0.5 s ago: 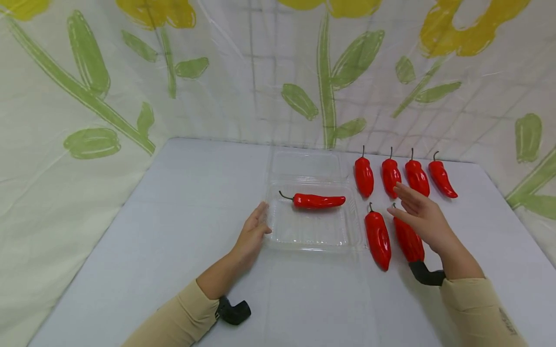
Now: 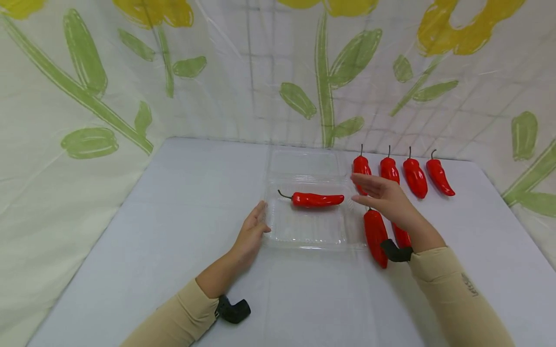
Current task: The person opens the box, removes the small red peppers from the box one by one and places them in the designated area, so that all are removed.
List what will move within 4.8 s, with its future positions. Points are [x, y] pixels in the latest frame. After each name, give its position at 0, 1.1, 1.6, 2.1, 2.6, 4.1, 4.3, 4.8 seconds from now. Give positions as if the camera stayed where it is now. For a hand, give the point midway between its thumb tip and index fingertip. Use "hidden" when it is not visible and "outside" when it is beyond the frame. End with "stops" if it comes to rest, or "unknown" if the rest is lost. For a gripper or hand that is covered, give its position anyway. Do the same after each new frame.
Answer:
red chili pepper: [315, 200] [315, 200] [313, 199] [311, 203] [307, 205] [307, 198] [314, 195] [338, 196]
right hand: [349, 186] [310, 194] [308, 198] [305, 204] [299, 205] [294, 197] [301, 192] [331, 189]

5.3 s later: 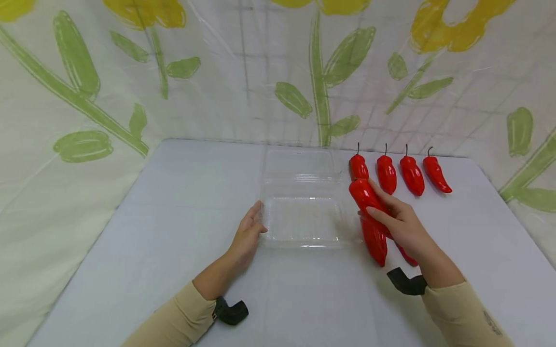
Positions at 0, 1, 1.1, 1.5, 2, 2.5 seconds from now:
red chili pepper: [370, 205] [434, 222] [440, 224] [437, 231] stops

